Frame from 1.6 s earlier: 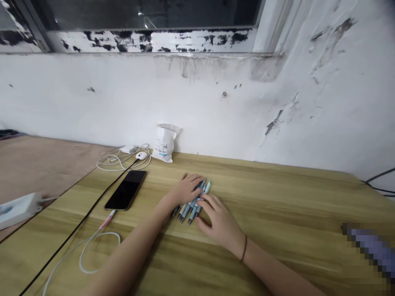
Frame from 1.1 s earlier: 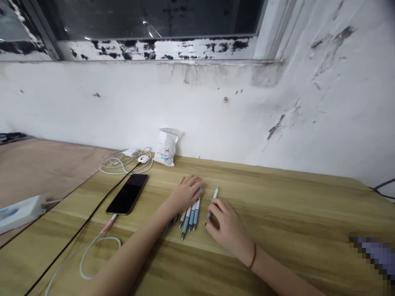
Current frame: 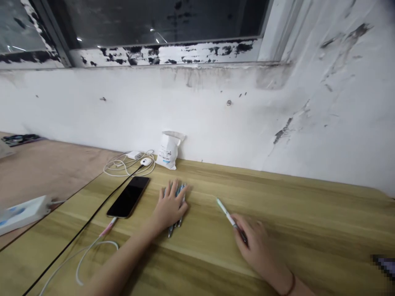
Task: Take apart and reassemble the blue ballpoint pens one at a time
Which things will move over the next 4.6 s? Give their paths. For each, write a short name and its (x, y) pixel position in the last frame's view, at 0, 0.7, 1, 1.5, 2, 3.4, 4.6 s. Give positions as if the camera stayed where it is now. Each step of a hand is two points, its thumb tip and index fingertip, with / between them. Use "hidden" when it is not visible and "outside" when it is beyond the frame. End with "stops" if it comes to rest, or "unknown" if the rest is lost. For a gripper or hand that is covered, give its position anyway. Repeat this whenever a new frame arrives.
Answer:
pale green and white ballpoint pen: (232, 221) (237, 213) (238, 213) (230, 213) (223, 214) (223, 217) (219, 240)
bunch of pastel ballpoint pens: (175, 210) (168, 202) stops
left hand: (183, 202)/(188, 186) (217, 206)/(226, 202) (220, 211)/(229, 207) (227, 218)/(233, 209) (222, 220)/(237, 213) (231, 225)/(235, 214) (235, 250)/(233, 235)
right hand: (238, 228)/(230, 218) (250, 216)/(251, 228) (254, 217)/(250, 221) (248, 219)/(243, 216) (245, 217)/(240, 219) (242, 218)/(239, 218) (253, 247)/(246, 235)

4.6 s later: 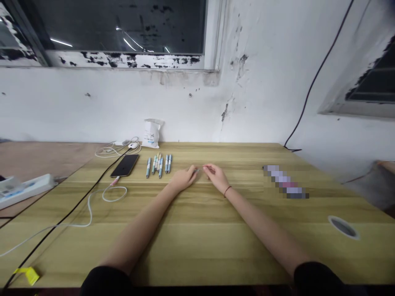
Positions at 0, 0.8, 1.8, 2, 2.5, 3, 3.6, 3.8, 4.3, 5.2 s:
pale green and white ballpoint pen: (188, 173) (189, 170) (188, 168) (189, 169) (189, 169) (189, 169) (192, 170) (198, 169) (198, 168) (216, 161)
left hand: (197, 174)/(196, 170) (193, 170)/(195, 164) (195, 172)/(199, 167) (195, 172)/(199, 168) (194, 172)/(199, 167) (193, 172)/(198, 168) (195, 172)/(197, 167) (190, 168)/(191, 168) (191, 169)/(191, 168) (174, 163)/(172, 157)
right hand: (204, 168)/(203, 168) (207, 167)/(208, 166) (203, 168)/(202, 173) (202, 170)/(203, 169) (204, 168)/(203, 174) (203, 169)/(202, 172) (204, 168)/(203, 175) (207, 166)/(205, 171) (208, 167)/(206, 169) (219, 168)/(218, 171)

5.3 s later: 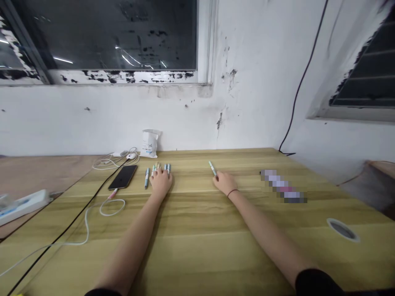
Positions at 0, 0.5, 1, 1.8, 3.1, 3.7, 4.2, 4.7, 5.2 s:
blue and white ballpoint pen: (169, 171) (175, 172) (184, 166) (192, 172) (190, 179) (191, 183) (187, 183) stops
left hand: (170, 174)/(168, 172) (172, 174)/(169, 175) (184, 170)/(185, 170) (189, 172)/(188, 164) (193, 182)/(196, 181) (193, 184)/(199, 180) (195, 183)/(197, 181) (197, 185)/(198, 180) (193, 183)/(198, 178)
right hand: (217, 177)/(217, 179) (215, 177)/(217, 179) (212, 177)/(214, 178) (203, 181)/(199, 183) (204, 181)/(202, 183) (203, 178)/(201, 181) (201, 181)/(200, 183) (201, 182)/(199, 180) (204, 180)/(200, 180)

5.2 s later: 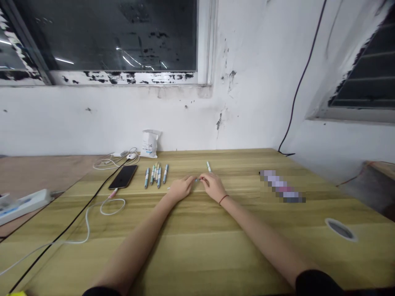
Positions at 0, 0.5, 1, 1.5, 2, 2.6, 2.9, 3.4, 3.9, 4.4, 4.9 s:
blue and white ballpoint pen: (185, 184) (184, 184) (185, 183) (185, 179) (186, 180) (186, 180) (186, 179) (186, 178) (186, 178) (196, 177) (195, 177)
left hand: (192, 183)/(197, 178) (194, 183)/(197, 178) (194, 182)/(196, 178) (191, 179)/(193, 175) (193, 180)/(196, 176) (194, 181)/(198, 177) (193, 181)/(197, 178) (193, 181)/(196, 178) (192, 181)/(196, 178) (186, 178)/(191, 176) (187, 178)/(188, 178)

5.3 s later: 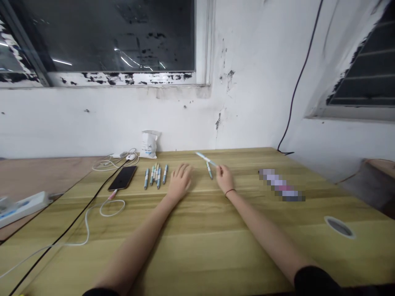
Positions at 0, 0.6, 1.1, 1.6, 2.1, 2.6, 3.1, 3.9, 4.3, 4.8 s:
blue and white ballpoint pen: (207, 160) (210, 168) stops
blue and white ballpoint pen: (165, 174) (165, 174) (165, 174) (165, 174) (173, 170) (182, 165) (191, 170) (189, 175) (190, 180) (190, 183)
left hand: (191, 178)/(193, 168) (211, 177)/(213, 172) (211, 175)/(211, 173) (211, 174)/(212, 171) (176, 170)/(175, 165) (182, 170)/(183, 169) (194, 173)/(186, 161) (193, 178)/(196, 175) (189, 183)/(196, 178) (195, 183)/(196, 179)
right hand: (218, 167)/(216, 171) (214, 175)/(216, 177) (213, 175)/(211, 174) (215, 175)/(212, 174) (214, 175)/(210, 172) (200, 182)/(197, 177) (200, 179)/(198, 179) (206, 178)/(203, 180) (202, 178)/(199, 179) (203, 178)/(202, 181)

